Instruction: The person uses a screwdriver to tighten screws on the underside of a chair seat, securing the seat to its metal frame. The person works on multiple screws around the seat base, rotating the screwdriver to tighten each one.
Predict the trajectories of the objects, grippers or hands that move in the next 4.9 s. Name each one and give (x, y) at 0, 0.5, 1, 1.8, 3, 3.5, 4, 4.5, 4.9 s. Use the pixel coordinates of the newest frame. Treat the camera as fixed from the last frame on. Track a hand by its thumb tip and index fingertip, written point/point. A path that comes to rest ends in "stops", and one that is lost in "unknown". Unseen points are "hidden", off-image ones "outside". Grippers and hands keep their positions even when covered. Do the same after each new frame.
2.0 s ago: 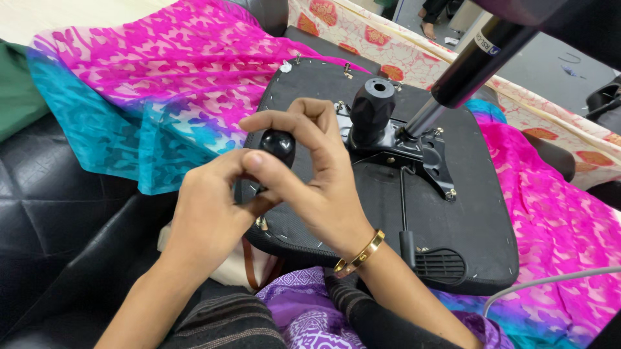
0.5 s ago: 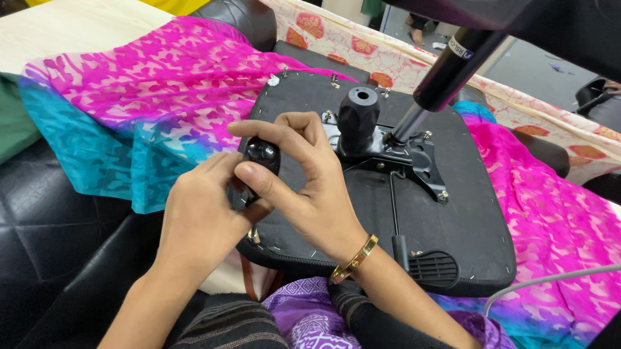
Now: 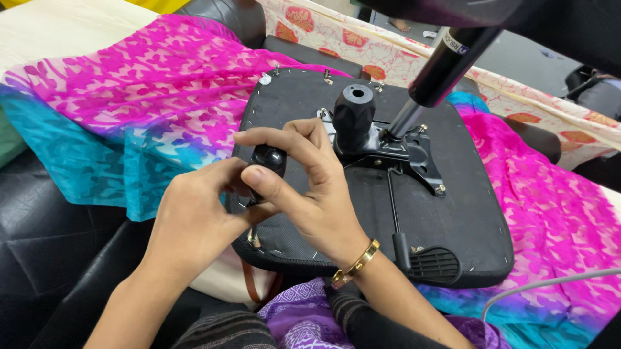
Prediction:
silver screw: (253, 238) (252, 232) (254, 233) (253, 229) (255, 225) (259, 227) (258, 225) (258, 227) (261, 231)
left hand: (275, 209)/(249, 183) (261, 209)/(261, 169) (263, 207)/(262, 174) (258, 218)/(244, 189) (267, 205)/(267, 176) (265, 211)/(263, 178) (266, 208)/(268, 181) (266, 206)/(264, 178) (271, 218)/(268, 188)
right hand: (250, 176)/(248, 141) (256, 171)/(252, 133) (281, 154)/(261, 131) (236, 188)/(244, 123) (275, 156)/(271, 121) (265, 164)/(263, 125) (266, 163)/(260, 130) (276, 159)/(270, 117) (268, 165)/(273, 116)

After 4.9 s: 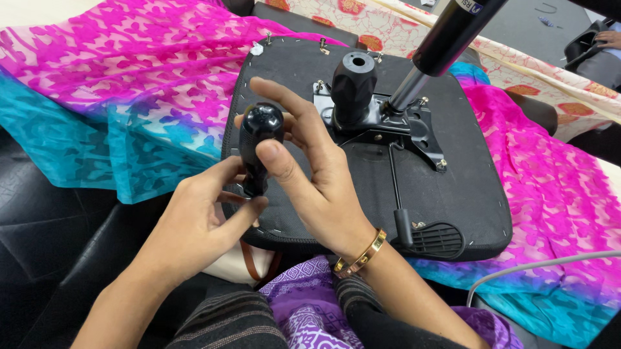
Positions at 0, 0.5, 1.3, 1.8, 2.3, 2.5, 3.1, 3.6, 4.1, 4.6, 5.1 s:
black-handled screwdriver: (257, 150) (266, 141) (245, 145) (247, 146) (255, 152) (260, 140) (257, 146) (258, 148) (256, 142) (268, 142) (263, 146)
silver screw: (254, 221) (246, 220) (242, 218) (242, 223) (247, 222) (249, 217) (251, 222) (252, 224) (252, 224) (253, 219) (254, 216)
left hand: (266, 204)/(261, 172) (249, 197)/(254, 153) (258, 179)/(261, 144) (264, 183)/(260, 147) (269, 177)/(251, 151) (262, 174)/(258, 137) (273, 187)/(257, 157) (279, 189)/(257, 152) (270, 194)/(250, 152) (280, 201)/(254, 155) (264, 222)/(258, 211)
right hand: (257, 148)/(260, 91) (275, 144)/(288, 77) (252, 135)/(236, 95) (264, 136)/(241, 107) (252, 141)/(258, 118) (270, 126)/(263, 102) (272, 136)/(263, 101) (276, 138)/(263, 102) (240, 156)/(247, 102) (252, 152)/(259, 100) (240, 155)/(257, 93)

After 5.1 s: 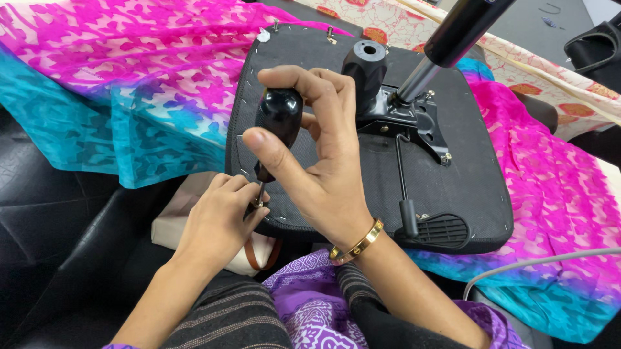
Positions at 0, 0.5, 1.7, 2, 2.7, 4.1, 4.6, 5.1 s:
black-handled screwdriver: (275, 130) (265, 132) (272, 133) (261, 140) (367, 126) (428, 172) (421, 192) (416, 190)
black office chair seat with metal mechanism and column: (378, 141) (378, 141) (378, 141) (378, 141) (378, 141) (362, 133) (355, 133) (348, 131)
silver screw: (258, 203) (259, 202) (258, 200) (257, 201) (251, 204) (252, 184) stops
left hand: (266, 211)/(260, 200) (268, 212)/(258, 203) (265, 212)/(258, 201) (264, 211)/(258, 202) (263, 211)/(249, 201) (201, 154)/(248, 169) (194, 132)/(231, 154) (228, 142)/(195, 151)
right hand: (252, 137)/(270, 76) (246, 143)/(255, 91) (251, 143)/(266, 87) (268, 141)/(262, 95) (385, 111)/(435, 87) (475, 184)/(482, 197) (464, 194)/(476, 200) (460, 192)/(470, 196)

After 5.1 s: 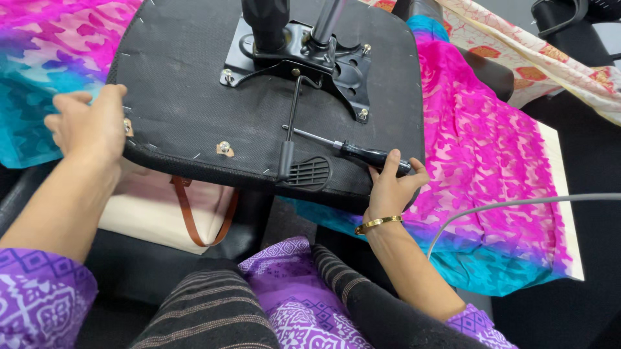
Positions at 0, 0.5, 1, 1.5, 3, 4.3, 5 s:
left hand: (120, 84)/(87, 96) (342, 167)/(340, 164) (318, 179)/(314, 161) (318, 178)/(311, 164) (323, 169)/(321, 160) (328, 176)/(320, 163) (331, 173)/(325, 156)
right hand: (395, 152)/(409, 158) (399, 153)/(410, 159) (394, 152)/(403, 154) (395, 154)/(400, 155) (391, 155)/(392, 155) (391, 155)/(393, 157) (391, 158)/(398, 157)

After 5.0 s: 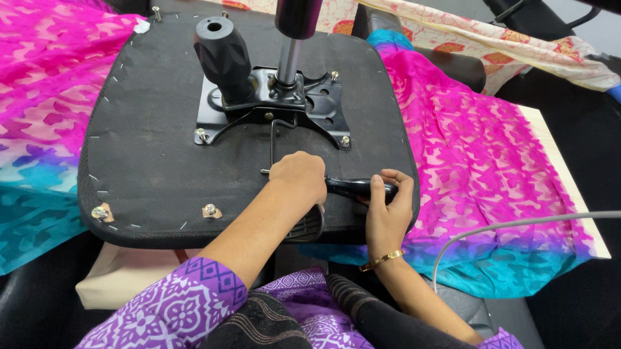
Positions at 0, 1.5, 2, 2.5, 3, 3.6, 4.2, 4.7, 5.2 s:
black-handled screwdriver: (342, 185) (368, 167) (358, 175) (348, 164) (350, 154) (358, 148) (358, 152) (356, 144) (352, 150)
left hand: (320, 206)/(311, 189) (311, 216)/(312, 220) (317, 212)/(312, 216) (317, 211)/(314, 218) (313, 214)/(317, 218) (312, 220)/(316, 220) stops
right hand: (377, 180)/(384, 177) (385, 140)/(404, 125) (375, 148)/(396, 135) (374, 162)/(373, 124) (380, 142)/(376, 106) (351, 132)/(384, 100) (346, 142)/(389, 112) (351, 138)/(396, 103) (354, 135)/(385, 112)

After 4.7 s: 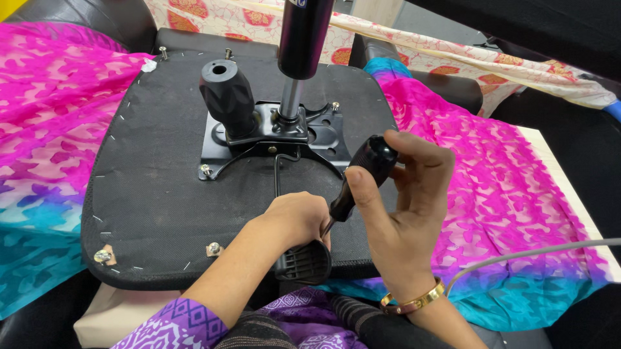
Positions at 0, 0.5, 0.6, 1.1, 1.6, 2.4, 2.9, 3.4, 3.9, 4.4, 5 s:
black-handled screwdriver: (359, 179) (356, 188) (358, 188) (348, 189) (349, 187) (350, 192) (346, 191) (354, 184) (361, 183) (359, 192) (363, 194)
left hand: (321, 246)/(322, 248) (320, 250)/(322, 248) (318, 250)/(322, 249) (319, 243)/(325, 248) (320, 241)/(325, 248) (319, 237)/(321, 240) (324, 239)/(319, 239) (331, 254)/(320, 243) (380, 227)/(359, 180) (361, 227)/(333, 200) (353, 227)/(334, 204)
right hand: (354, 173)/(396, 140) (357, 173)/(386, 151) (353, 173)/(381, 151) (344, 180)/(370, 159) (357, 173)/(372, 152) (374, 184)/(374, 158) (369, 178)/(368, 158) (376, 178)/(389, 151) (374, 167)/(385, 136) (361, 182)/(391, 154) (351, 192)/(391, 155)

